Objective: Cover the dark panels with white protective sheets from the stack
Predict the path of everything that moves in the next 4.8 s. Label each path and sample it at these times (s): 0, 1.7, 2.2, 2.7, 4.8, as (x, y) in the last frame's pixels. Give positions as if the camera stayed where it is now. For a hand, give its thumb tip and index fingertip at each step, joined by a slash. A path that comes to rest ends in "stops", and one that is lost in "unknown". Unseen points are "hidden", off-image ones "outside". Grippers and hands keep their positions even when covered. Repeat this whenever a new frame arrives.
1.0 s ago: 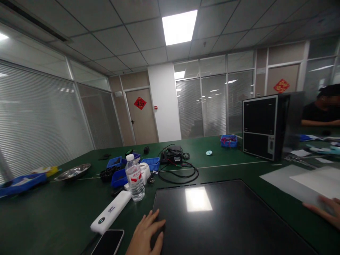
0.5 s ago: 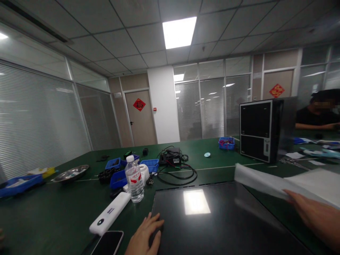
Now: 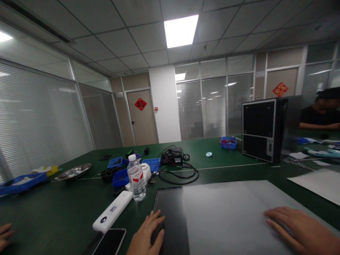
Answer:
translucent white sheet: (239, 216) (212, 218) (212, 218) (212, 218) hidden
translucent white sheet: hidden hidden hidden (228, 216) (220, 220)
left hand: (158, 231)/(165, 219) (155, 232)/(162, 221) (158, 239)/(166, 220) (161, 236)/(167, 221) (159, 234)/(165, 219)

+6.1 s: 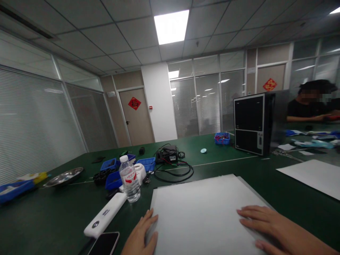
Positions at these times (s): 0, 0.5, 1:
right hand: (267, 247)/(245, 221) (269, 253)/(245, 222) outside/(243, 223)

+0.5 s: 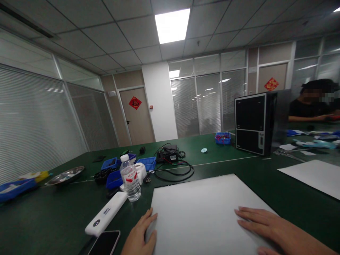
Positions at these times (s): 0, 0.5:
right hand: (270, 253)/(245, 222) outside/(244, 223)

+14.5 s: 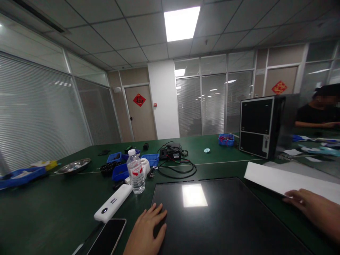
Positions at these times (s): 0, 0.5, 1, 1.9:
translucent white sheet: (297, 168) (297, 168) (297, 168) (300, 178)
left hand: (163, 227)/(167, 212) (161, 222)/(164, 209) stops

